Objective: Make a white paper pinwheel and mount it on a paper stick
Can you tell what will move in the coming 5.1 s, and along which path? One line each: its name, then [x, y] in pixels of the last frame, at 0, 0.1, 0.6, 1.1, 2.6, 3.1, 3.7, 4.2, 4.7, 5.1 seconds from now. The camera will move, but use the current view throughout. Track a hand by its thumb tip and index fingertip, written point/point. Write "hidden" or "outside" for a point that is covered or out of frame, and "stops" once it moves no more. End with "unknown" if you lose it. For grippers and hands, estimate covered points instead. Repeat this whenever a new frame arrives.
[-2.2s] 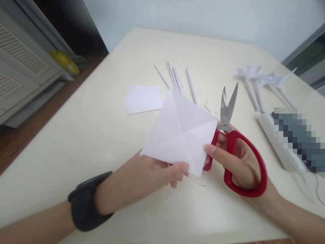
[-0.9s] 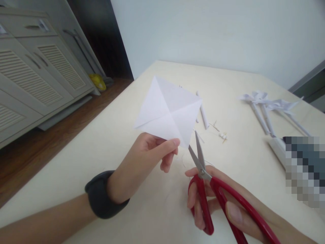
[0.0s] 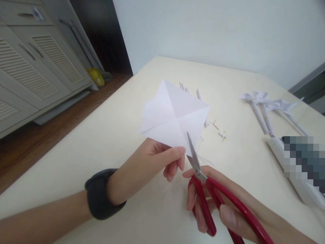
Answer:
creased white paper square: [176, 118] [176, 118] [176, 119] [173, 121] [177, 122] [178, 121] [181, 125] [182, 122] [179, 125] [181, 125]
left hand: [184, 149]/[182, 174] [184, 149]/[181, 175] [185, 150]/[182, 175] [185, 154]/[181, 177] [188, 155]/[182, 178] [190, 153]/[186, 177] [192, 157]/[188, 181] [191, 157]/[188, 181] [194, 159]/[185, 184] [193, 162]/[185, 185]
right hand: [220, 211]/[189, 182] [219, 212]/[188, 179] [217, 198]/[186, 178] [214, 187]/[191, 183] [218, 183]/[195, 196] [213, 184]/[197, 195] [219, 187]/[192, 190] [213, 184]/[195, 195] [212, 182]/[191, 188] [213, 182]/[191, 189]

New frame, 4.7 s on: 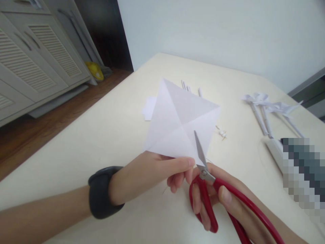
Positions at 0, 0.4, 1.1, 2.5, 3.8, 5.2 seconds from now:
creased white paper square: [182, 125] [184, 124] [186, 127] [188, 132] [190, 131] [191, 137]
red-handled scissors: [209, 183] [210, 184] [211, 186] [214, 189] [213, 187] [217, 190]
left hand: [196, 160]/[187, 184] [195, 162]/[187, 185] [193, 159]/[188, 185] [195, 163]/[189, 190] [196, 164]/[186, 189] [193, 160]/[180, 184]
right hand: [215, 183]/[193, 188] [215, 183]/[192, 190] [219, 189]/[199, 196] [220, 189]/[197, 189] [214, 187]/[207, 203] [222, 186]/[197, 190]

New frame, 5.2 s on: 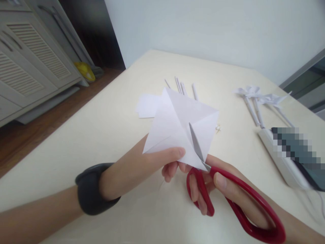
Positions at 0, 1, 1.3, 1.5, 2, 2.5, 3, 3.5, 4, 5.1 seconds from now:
red-handled scissors: [207, 175] [207, 175] [206, 174] [207, 173] [211, 177] [215, 183] [212, 180] [211, 179] [207, 176] [209, 176]
left hand: [185, 150]/[173, 173] [187, 151]/[178, 172] [186, 151]/[176, 173] [187, 150]/[173, 174] [188, 151]/[171, 176] [190, 152]/[179, 175] [191, 153]/[174, 180] [189, 153]/[173, 182] [188, 155]/[171, 181] [188, 156]/[178, 181]
right hand: [211, 170]/[189, 178] [208, 171]/[184, 178] [207, 170]/[183, 182] [206, 167]/[185, 179] [215, 169]/[190, 181] [221, 180]/[209, 212] [213, 179]/[214, 207] [205, 180]/[202, 196] [199, 177]/[192, 182] [205, 175]/[206, 199]

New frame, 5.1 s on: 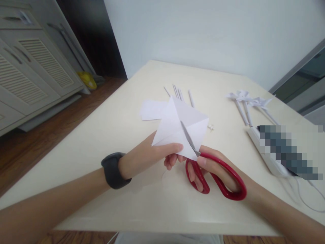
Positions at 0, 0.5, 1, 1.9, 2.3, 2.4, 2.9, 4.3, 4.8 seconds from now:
right hand: [197, 158]/[198, 177] [195, 157]/[193, 171] [198, 155]/[191, 169] [197, 157]/[195, 173] [196, 156]/[196, 174] [196, 156]/[195, 174] [193, 156]/[187, 166] [193, 157]/[184, 167] [193, 155]/[179, 167]

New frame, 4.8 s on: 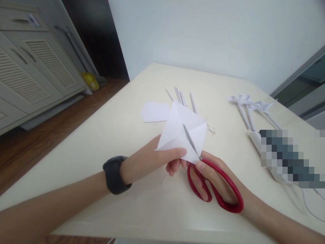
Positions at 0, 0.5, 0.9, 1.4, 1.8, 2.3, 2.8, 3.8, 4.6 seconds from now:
creased white paper square: [182, 131] [182, 132] [183, 132] [180, 125] [146, 97] [189, 142] [189, 148] [187, 148] [167, 104]
red-handled scissors: [201, 163] [201, 163] [201, 164] [200, 164] [195, 172] [222, 142] [224, 144] [223, 151] [204, 152]
left hand: [189, 150]/[181, 168] [189, 150]/[180, 169] [188, 150]/[179, 169] [185, 143]/[176, 164] [161, 118]/[150, 133] [179, 159]/[172, 167] [178, 155]/[172, 163] [194, 186]/[186, 195] [167, 132]/[153, 151]
right hand: [195, 159]/[181, 172] [196, 160]/[181, 171] [196, 160]/[184, 172] [197, 162]/[187, 167] [196, 166]/[185, 177] [220, 142]/[218, 157] [210, 155]/[209, 145] [205, 158]/[210, 142] [205, 151]/[195, 152]

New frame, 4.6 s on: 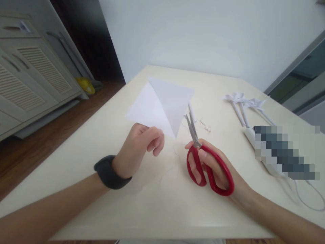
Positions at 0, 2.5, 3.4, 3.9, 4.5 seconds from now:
creased white paper square: [161, 106] [169, 112] [170, 115] [168, 115] [172, 118]
red-handled scissors: [199, 150] [194, 162] [195, 163] stops
left hand: [163, 133]/[150, 152] [172, 142]/[163, 164] [173, 141]/[165, 163] [173, 141]/[165, 163] [173, 144]/[163, 165]
right hand: [200, 149]/[191, 151] [200, 168]/[179, 162] [192, 170]/[179, 164] [192, 169]/[180, 165] [198, 170]/[183, 170]

